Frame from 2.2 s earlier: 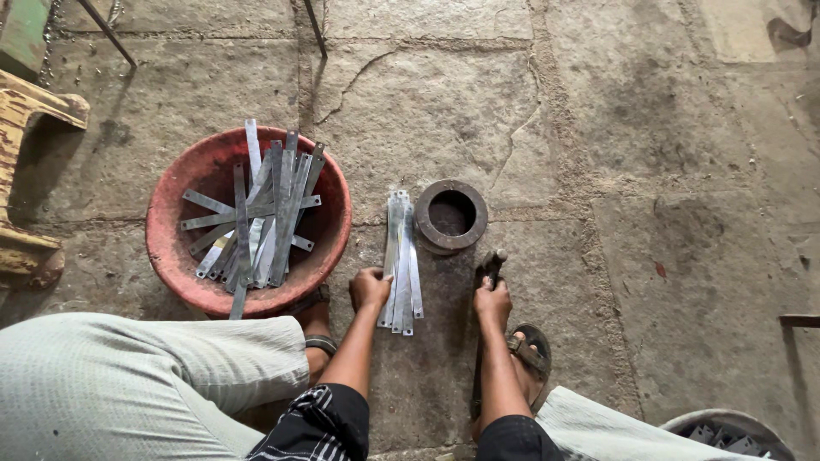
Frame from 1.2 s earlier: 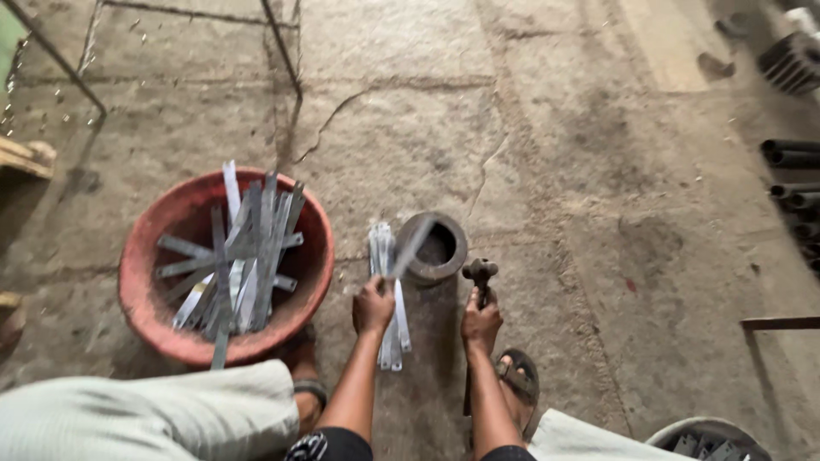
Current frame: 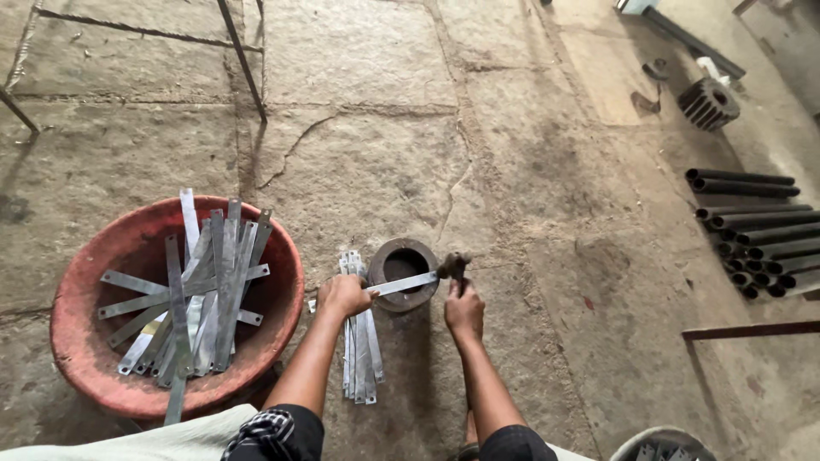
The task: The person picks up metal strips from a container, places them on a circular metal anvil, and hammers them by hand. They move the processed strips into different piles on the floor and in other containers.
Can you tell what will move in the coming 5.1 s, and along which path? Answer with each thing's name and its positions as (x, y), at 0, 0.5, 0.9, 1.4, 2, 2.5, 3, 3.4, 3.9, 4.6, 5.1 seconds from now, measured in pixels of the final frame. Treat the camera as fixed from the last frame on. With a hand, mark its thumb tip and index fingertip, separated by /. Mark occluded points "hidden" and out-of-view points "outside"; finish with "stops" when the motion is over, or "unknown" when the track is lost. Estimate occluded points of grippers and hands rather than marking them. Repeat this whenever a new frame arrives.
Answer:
ball-peen hammer: (460, 297) (483, 281) (464, 301) (483, 292) (480, 290) (457, 305) (456, 331) (461, 322) (483, 280) (484, 260) (468, 277)
flat metal strip: (378, 289) (378, 281) (379, 285) (350, 257) (381, 256) (376, 255) (363, 316) hidden hidden hidden hidden
flat metal strip: hidden hidden hidden hidden hidden hidden hidden (237, 255) (370, 270) stops
left hand: (381, 297)/(365, 287) (376, 283)/(375, 280) (381, 282)/(374, 282) (385, 253)/(379, 258) (410, 260)/(399, 268) (400, 258)/(388, 265) (347, 308)/(345, 307) (259, 281)/(242, 273) (385, 265)/(373, 261) (405, 257)/(380, 254) (403, 263)/(375, 257)
right hand: (458, 281)/(462, 284) (478, 266)/(477, 264) (457, 281)/(461, 279) (482, 273)/(484, 270) (474, 278)/(473, 274) (453, 289)/(457, 290) (443, 320)/(458, 323) (453, 317)/(462, 326) (475, 269)/(479, 276) (475, 251)/(479, 251) (460, 262)/(461, 263)

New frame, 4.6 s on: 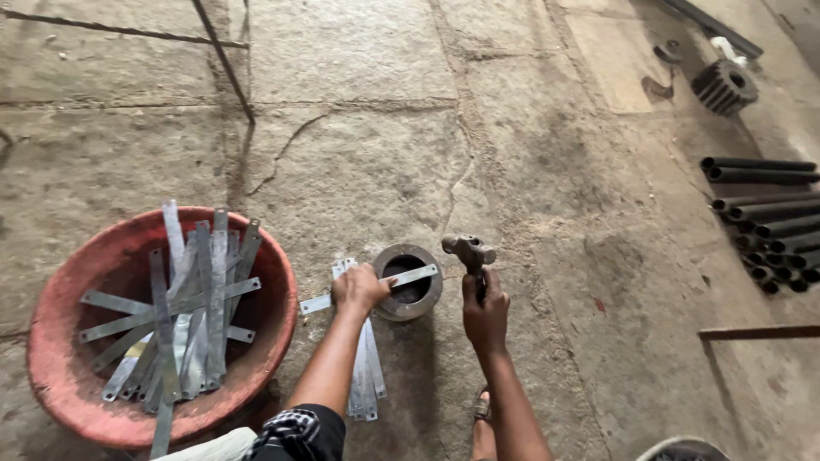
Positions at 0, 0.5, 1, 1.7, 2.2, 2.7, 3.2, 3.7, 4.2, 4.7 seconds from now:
ball-peen hammer: (478, 284) (463, 300) (485, 314) (455, 302) (470, 338) (459, 334) (460, 342) (471, 320) (468, 303) (453, 316)
flat metal strip: (369, 288) (365, 292) (358, 273) (365, 274) (352, 329) hidden hidden hidden hidden hidden
flat metal strip: hidden hidden (89, 356) (89, 356) (89, 356) (69, 377) (292, 284) (363, 300) (371, 292) (372, 292)
left hand: (395, 279)/(368, 276) (393, 286)/(364, 280) (374, 272)/(361, 265) (379, 271)/(374, 283) (343, 324)/(337, 320) (107, 337)/(89, 333) (298, 274)/(293, 271) (386, 301)/(376, 288) (389, 296)/(385, 288) (389, 289)/(385, 286)
right hand: (468, 275)/(473, 274) (452, 285)/(455, 285) (479, 293)/(481, 300) (446, 284)/(450, 289) (459, 317)/(470, 326) (448, 318)/(458, 325) (452, 324)/(461, 333) (462, 304)/(466, 310) (456, 289)/(458, 293) (452, 295)/(451, 302)

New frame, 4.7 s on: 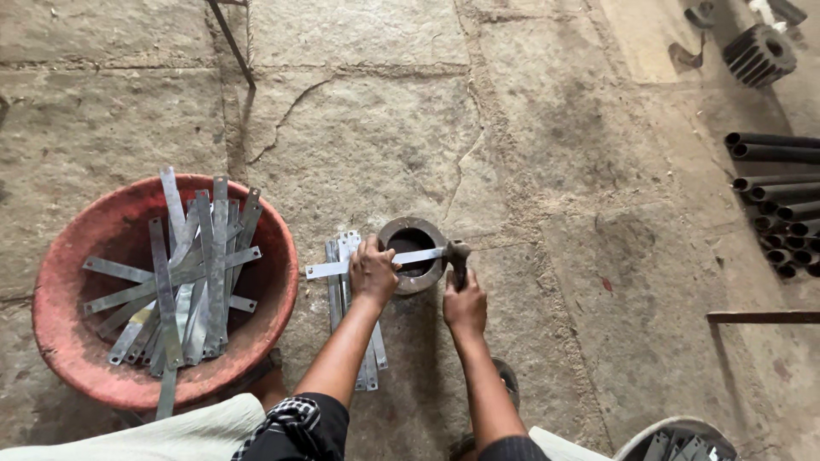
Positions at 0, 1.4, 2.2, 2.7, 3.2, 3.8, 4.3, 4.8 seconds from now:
ball-peen hammer: (460, 288) (468, 288) (473, 323) (468, 323) (473, 320) (471, 293) (481, 300) (478, 283)
flat metal strip: (378, 261) (370, 245) hidden hidden hidden hidden hidden hidden
flat metal strip: hidden hidden (213, 266) (212, 262) (378, 286) (377, 280) (390, 247) (372, 245)
left hand: (396, 259)/(392, 256) (371, 235)/(360, 244) (232, 248)/(224, 247) (239, 260)/(233, 260) (402, 276)/(384, 273) (399, 275)/(375, 274) (399, 246)/(397, 247) (388, 241)/(378, 245)
right hand: (459, 267)/(459, 274) (461, 267)/(469, 273) (465, 305)/(473, 314) (463, 306)/(470, 312) (466, 301)/(474, 306) (464, 271)/(469, 279) (475, 277)/(478, 282) (474, 267)/(473, 269)

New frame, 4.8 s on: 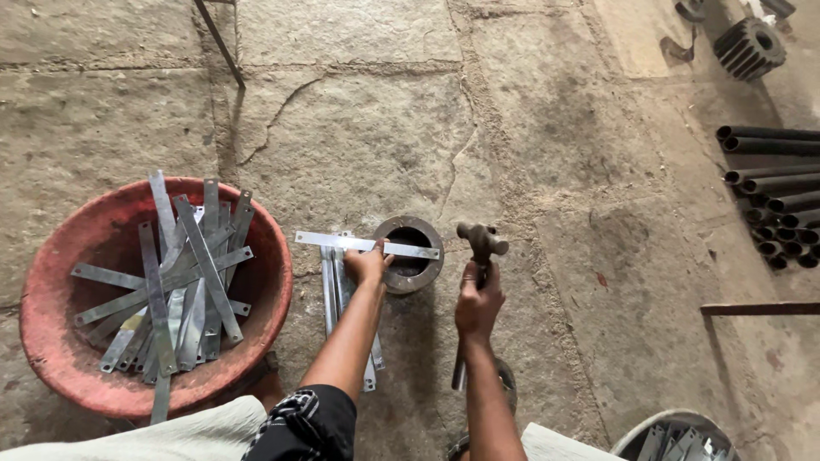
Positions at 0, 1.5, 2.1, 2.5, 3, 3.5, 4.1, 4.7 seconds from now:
ball-peen hammer: (475, 282) (468, 318) (462, 323) (481, 298) (470, 292) (479, 304) (469, 288) (452, 307)
flat metal strip: (209, 269) (211, 263) (341, 261) (376, 281) (374, 279) (368, 240) stops
left hand: (384, 240)/(374, 244) (209, 277)/(194, 273) (349, 252)/(337, 255) (388, 278)/(363, 277) (385, 276)/(358, 274) (377, 244)/(372, 242) (392, 242)/(378, 254) (387, 245)/(373, 255)
right hand: (471, 266)/(470, 268) (457, 302)/(467, 307) (454, 303)/(462, 307) (475, 280)/(479, 279) (459, 275)/(462, 281) (471, 282)/(476, 287) (461, 274)/(464, 271) (445, 291)/(455, 288)

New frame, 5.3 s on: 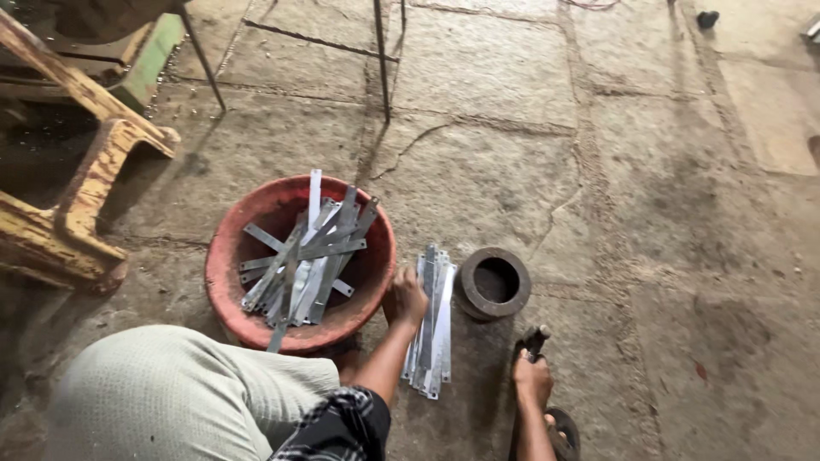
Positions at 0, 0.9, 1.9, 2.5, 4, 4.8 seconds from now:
ball-peen hammer: (529, 368) (523, 366) (557, 315) (524, 318) (528, 317) (528, 359)
flat metal strip: (273, 268) (327, 247) (452, 279) (453, 281) (446, 257) hidden
left hand: (413, 282)/(409, 276) (326, 251)/(323, 248) (471, 286)/(439, 274) (470, 288)/(442, 277) (459, 260)/(452, 269) (309, 251)/(311, 246)
right hand: (523, 349)/(530, 360) (517, 346)/(523, 357) (552, 300)/(551, 300) (525, 306)/(528, 311) (524, 300)/(531, 306) (525, 342)/(531, 352)

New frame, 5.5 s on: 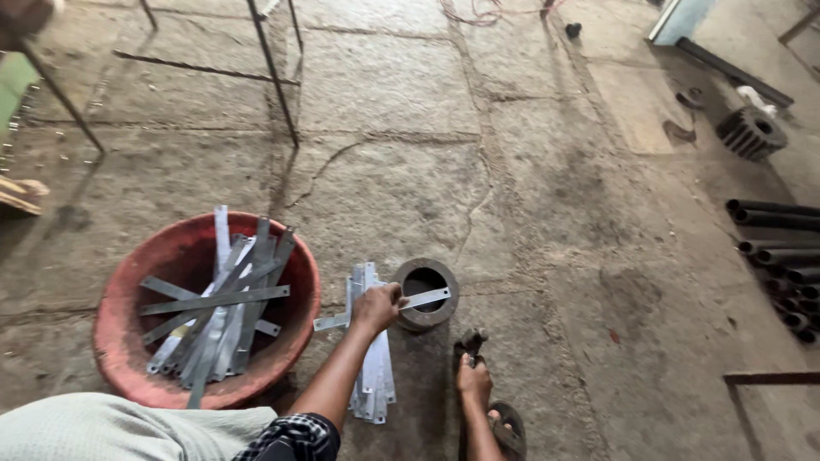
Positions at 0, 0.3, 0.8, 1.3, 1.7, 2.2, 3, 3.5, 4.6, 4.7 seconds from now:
ball-peen hammer: (470, 369) (473, 363) (481, 350) (480, 302) (470, 319) (493, 327) (488, 329) (483, 330) (475, 314) (460, 318)
flat metal strip: (382, 309) (388, 301) (393, 295) (394, 297) (391, 299) (398, 273) (381, 262) (385, 264) (394, 278) (388, 277)
left hand: (403, 298)/(395, 293) (413, 298)/(404, 289) (417, 301)/(413, 291) (414, 291)/(407, 292) (411, 296)/(407, 298) (388, 256)/(375, 248) (379, 254)/(374, 251) (386, 262)/(378, 253) (395, 275)/(389, 268) (392, 274)/(384, 267)
right hand: (466, 351)/(470, 358) (467, 346)/(473, 353) (477, 330)/(482, 336) (474, 289)/(475, 285) (462, 302)/(472, 299) (490, 305)/(492, 313) (483, 312)/(482, 321) (479, 312)/(478, 318) (468, 298)/(468, 300) (458, 303)/(457, 309)

